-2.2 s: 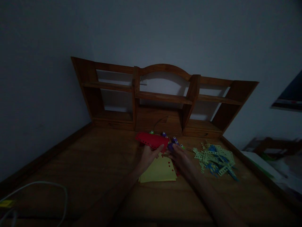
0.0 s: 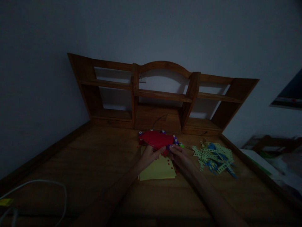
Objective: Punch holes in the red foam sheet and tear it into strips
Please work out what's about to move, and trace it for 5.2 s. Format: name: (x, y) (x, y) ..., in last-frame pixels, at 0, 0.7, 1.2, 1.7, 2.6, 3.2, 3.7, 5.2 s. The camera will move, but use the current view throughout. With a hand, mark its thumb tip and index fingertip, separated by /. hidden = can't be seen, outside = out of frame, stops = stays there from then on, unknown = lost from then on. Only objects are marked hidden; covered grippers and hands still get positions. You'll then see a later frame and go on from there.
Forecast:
left hand: (165, 147)/(163, 146) (165, 148)/(164, 146) (165, 147)/(164, 147) (166, 148)/(164, 145) (166, 149)/(165, 153) (165, 148)/(164, 158) (162, 144)/(162, 154) (163, 148)/(165, 160)

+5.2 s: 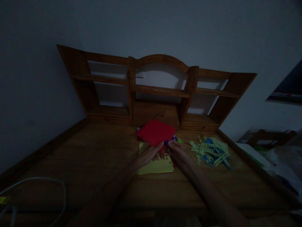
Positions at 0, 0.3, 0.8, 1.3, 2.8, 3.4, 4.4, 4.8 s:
red foam sheet: (156, 132) (157, 131) (155, 131) (155, 134) (152, 131) (148, 132) stops
left hand: (161, 143)/(163, 155) (162, 143)/(163, 152) (162, 142)/(164, 140) (162, 143)/(164, 140) (158, 137)/(160, 148) (154, 134)/(160, 142) stops
right hand: (169, 144)/(167, 144) (168, 144)/(166, 144) (168, 144)/(168, 142) (168, 144)/(168, 143) (168, 144)/(167, 143) (175, 136)/(168, 137) (168, 146)/(167, 139) (168, 146)/(167, 140)

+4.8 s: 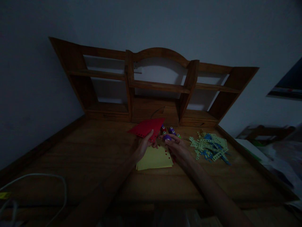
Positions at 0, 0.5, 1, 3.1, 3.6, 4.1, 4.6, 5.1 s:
red foam sheet: (148, 128) (147, 128) hidden (143, 118) stops
right hand: (167, 142)/(166, 136) (174, 133)/(167, 136) (172, 136)/(169, 135) (175, 134)/(172, 142) (173, 134)/(170, 138) (173, 135)/(171, 138) (170, 137)/(169, 137) (169, 138)/(169, 135)

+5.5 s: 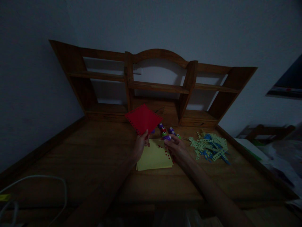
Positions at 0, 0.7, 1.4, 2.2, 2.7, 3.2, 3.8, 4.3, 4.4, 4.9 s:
red foam sheet: (143, 119) (144, 119) (143, 119) (143, 119) (143, 118) (136, 118) (139, 117) (164, 123) (168, 122) (166, 122)
purple craft hole punch: (167, 138) (167, 138) (166, 140) (165, 142) (164, 140) (161, 133) (153, 132) stops
left hand: (149, 130)/(148, 137) (150, 130)/(148, 138) (149, 130)/(148, 138) (149, 130)/(148, 137) (149, 130)/(148, 137) (143, 127)/(145, 135) (146, 127)/(149, 135) (157, 135)/(160, 145) (157, 134)/(157, 142) (156, 133)/(156, 139)
right hand: (166, 142)/(166, 138) (166, 140)/(166, 139) (166, 140)/(166, 141) (167, 140)/(165, 140) (165, 142)/(165, 139) (161, 138)/(162, 132) (160, 128)/(157, 127) (169, 133)/(168, 140) stops

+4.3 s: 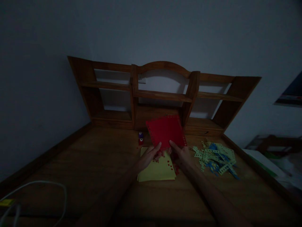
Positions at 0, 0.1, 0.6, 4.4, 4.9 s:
red foam sheet: (166, 132) (170, 130) (169, 131) hidden (146, 130)
left hand: (160, 144)/(162, 155) (159, 143)/(159, 151) (158, 142)/(158, 148) unknown

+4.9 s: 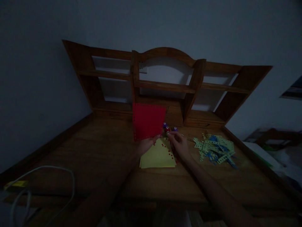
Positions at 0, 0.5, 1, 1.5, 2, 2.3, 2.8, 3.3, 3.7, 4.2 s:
red foam sheet: (148, 121) (161, 127) (162, 123) (163, 123) (165, 122) (167, 121) (167, 121) (167, 120) (167, 120) (164, 122)
left hand: (158, 134)/(156, 140) (166, 144)/(161, 147) (166, 144)/(165, 141) (166, 144)/(165, 142) (166, 143)/(164, 141) (165, 141)/(164, 138) (164, 140)/(164, 136) (164, 140)/(163, 136) (165, 141)/(162, 135) (166, 142)/(162, 138)
right hand: (170, 135)/(168, 135) (171, 135)/(170, 133) (172, 134)/(171, 139) (173, 134)/(171, 138) (174, 133)/(171, 137) (175, 133)/(172, 137) (174, 133)/(172, 138) (174, 133)/(173, 139) (174, 133)/(172, 137) (173, 134)/(173, 141)

